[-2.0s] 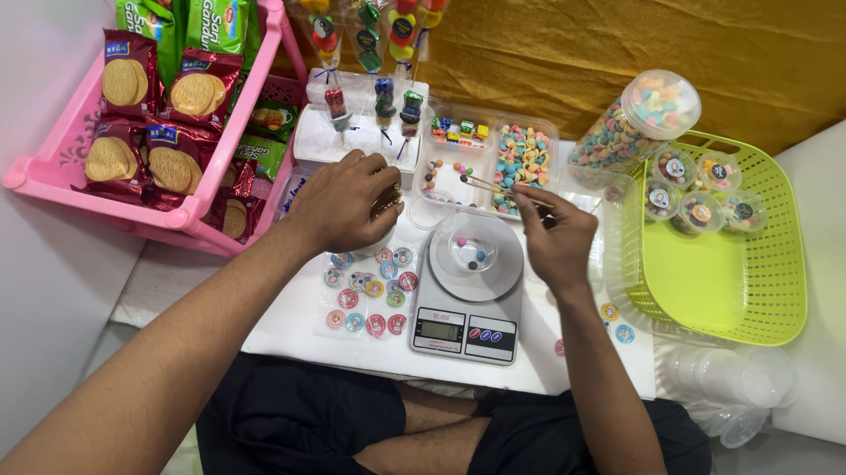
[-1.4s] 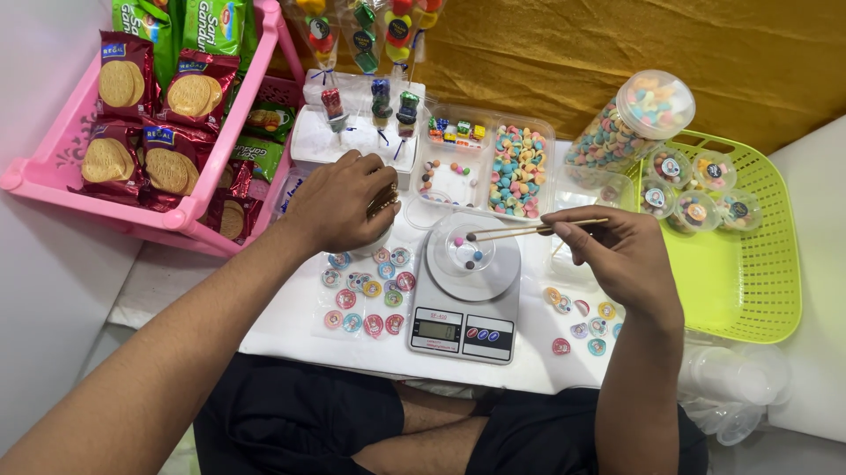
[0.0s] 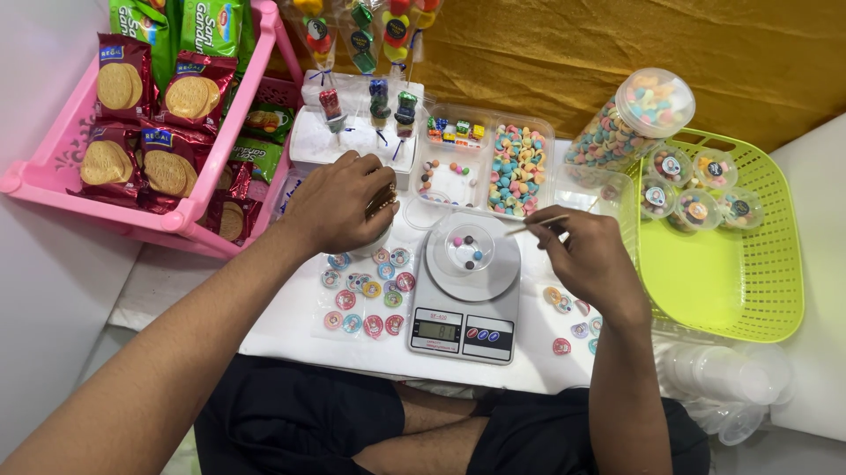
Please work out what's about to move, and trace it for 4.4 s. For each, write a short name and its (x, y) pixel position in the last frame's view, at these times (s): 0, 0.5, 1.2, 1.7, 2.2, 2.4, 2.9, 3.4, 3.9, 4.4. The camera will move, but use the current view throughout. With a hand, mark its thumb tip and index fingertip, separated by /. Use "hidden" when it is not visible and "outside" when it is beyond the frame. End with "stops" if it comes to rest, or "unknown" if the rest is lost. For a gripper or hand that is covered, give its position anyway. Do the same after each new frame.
wooden chopsticks: (537, 224) (497, 199) (510, 199) (504, 194) (498, 199) (495, 197) (496, 197) (492, 194) stops
right hand: (536, 228)/(525, 221) (500, 200)/(493, 195) (511, 198)/(505, 194) (504, 193)/(500, 185) (493, 196)/(488, 187) stops

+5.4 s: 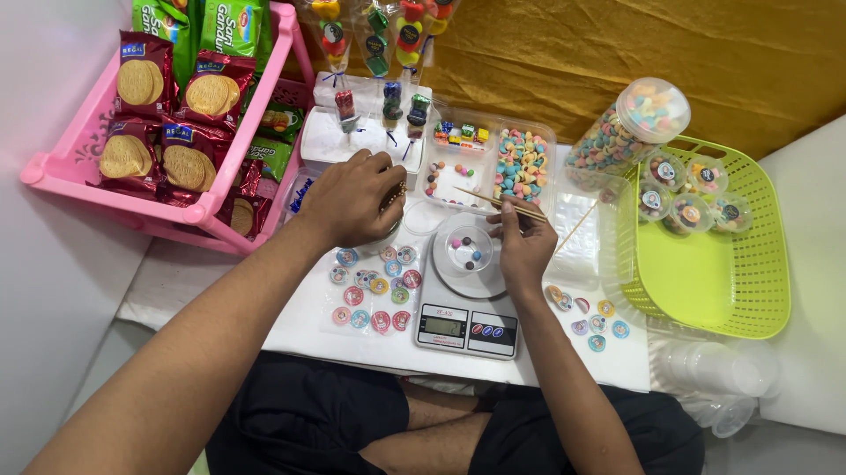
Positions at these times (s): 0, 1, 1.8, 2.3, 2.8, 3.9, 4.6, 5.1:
wooden chopsticks: (502, 203) (489, 204) (502, 204) (497, 205) (495, 203) (495, 204) (530, 213) (535, 196)
purple candy ball: hidden hidden hidden hidden hidden (453, 198) (470, 225) (460, 263)
right hand: (507, 204)/(504, 198) (494, 202)/(488, 195) (512, 198)/(501, 197) (505, 200)/(498, 197) (500, 199)/(494, 193) (497, 201)/(494, 195) (537, 204)/(530, 202) (539, 194)/(534, 184)

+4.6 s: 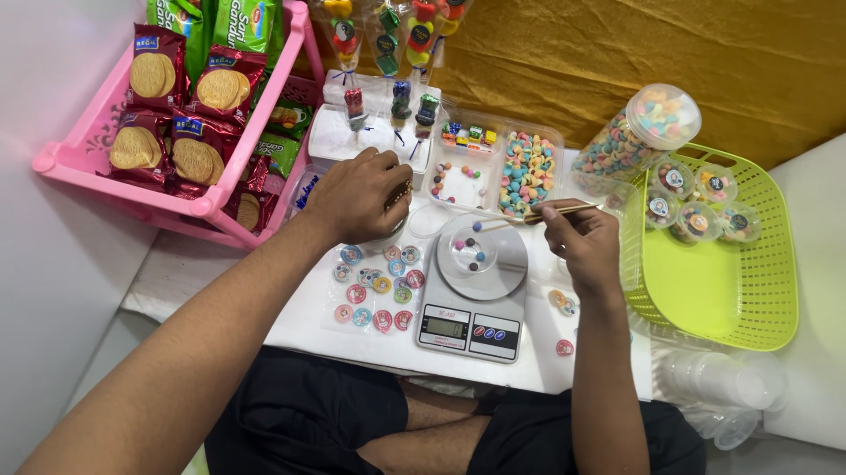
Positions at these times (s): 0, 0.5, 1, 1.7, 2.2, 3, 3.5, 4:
wooden chopsticks: (537, 216) (542, 199) (508, 206) (507, 201) (549, 207) (535, 197) (498, 204) (492, 205)
purple candy ball: (477, 226) (466, 265) stops
dark candy ball: hidden hidden hidden (481, 190) (478, 210) (472, 243) stops
right hand: (545, 207)/(538, 205) (547, 197)/(542, 187) (508, 204)/(504, 195) (505, 198)/(502, 193) (545, 206)/(542, 197) (537, 196)/(535, 186) (498, 203)/(495, 194) (491, 203)/(487, 192)

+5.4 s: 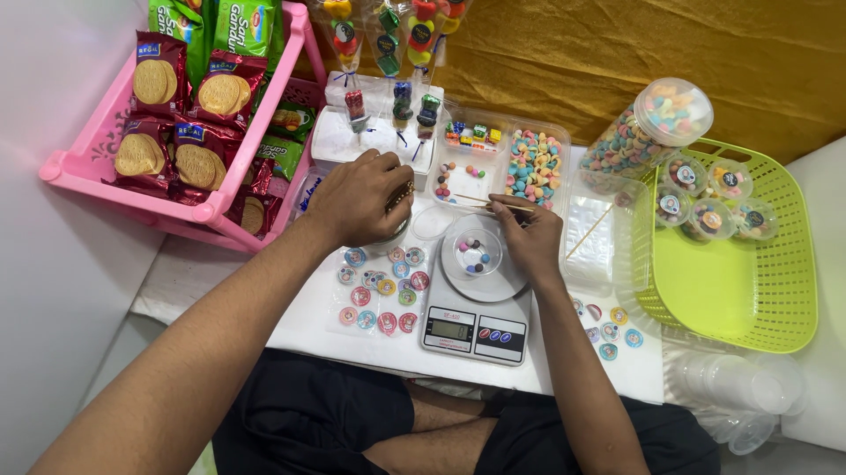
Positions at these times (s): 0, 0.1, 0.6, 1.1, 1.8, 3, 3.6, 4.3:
wooden chopsticks: (494, 203) (493, 204) (505, 198) (529, 231) (524, 196) (486, 205) (523, 210) (546, 223)
light blue candy ball: hidden (453, 199) (459, 193) (472, 249) (459, 254) stops
reddish pink candy ball: hidden hidden hidden hidden (443, 192) (444, 192) (458, 205) (462, 263)
right hand: (495, 201)/(493, 192) (493, 203)/(489, 194) (506, 199)/(503, 192) (526, 228)/(521, 221) (525, 195)/(523, 184) (485, 206)/(479, 195) (522, 212)/(518, 197) (541, 229)/(537, 215)

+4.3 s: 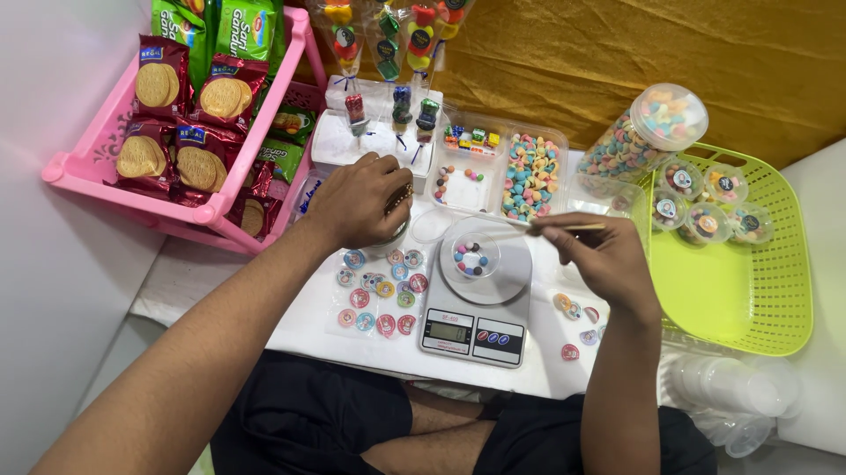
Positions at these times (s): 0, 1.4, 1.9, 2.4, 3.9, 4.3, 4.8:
wooden chopsticks: (545, 226) (487, 202) (481, 204) (482, 201) (522, 197) (513, 198) (500, 201)
right hand: (540, 232)/(536, 218) (489, 203)/(487, 190) (481, 205)/(480, 193) (482, 207)/(481, 194) (522, 198)/(525, 185) (511, 198)/(509, 186) (497, 202)/(494, 192)

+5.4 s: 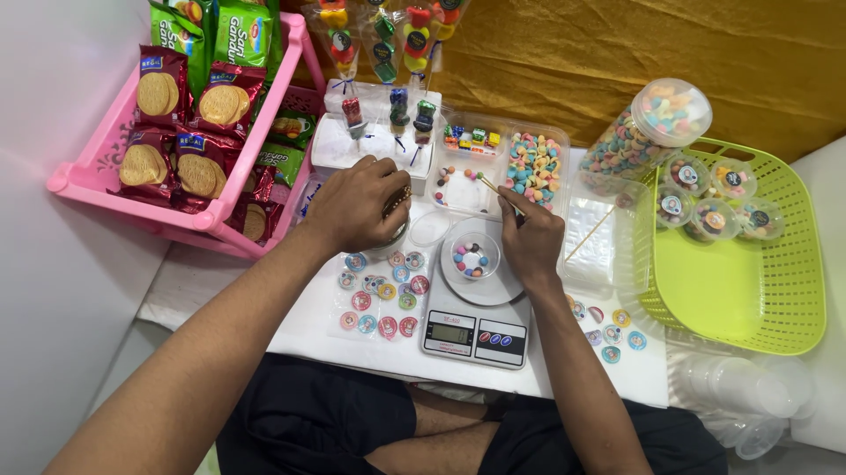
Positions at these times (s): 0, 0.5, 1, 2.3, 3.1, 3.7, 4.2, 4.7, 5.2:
wooden chopsticks: (504, 197) (544, 231) (544, 232) (495, 201) (539, 207) (532, 246) (515, 199) (490, 209) (482, 211)
green candy ball: (478, 174) (479, 234) (476, 255) stops
pink candy ball: hidden (471, 177) (471, 177) (472, 177) (479, 196) (467, 257) stops
right hand: (502, 198)/(497, 189) (543, 237)/(539, 223) (539, 234)/(538, 221) (492, 203)/(489, 191) (532, 211)/(531, 196) (535, 252)/(529, 238) (515, 202)/(513, 189) (492, 208)/(487, 201) (483, 210)/(477, 199)

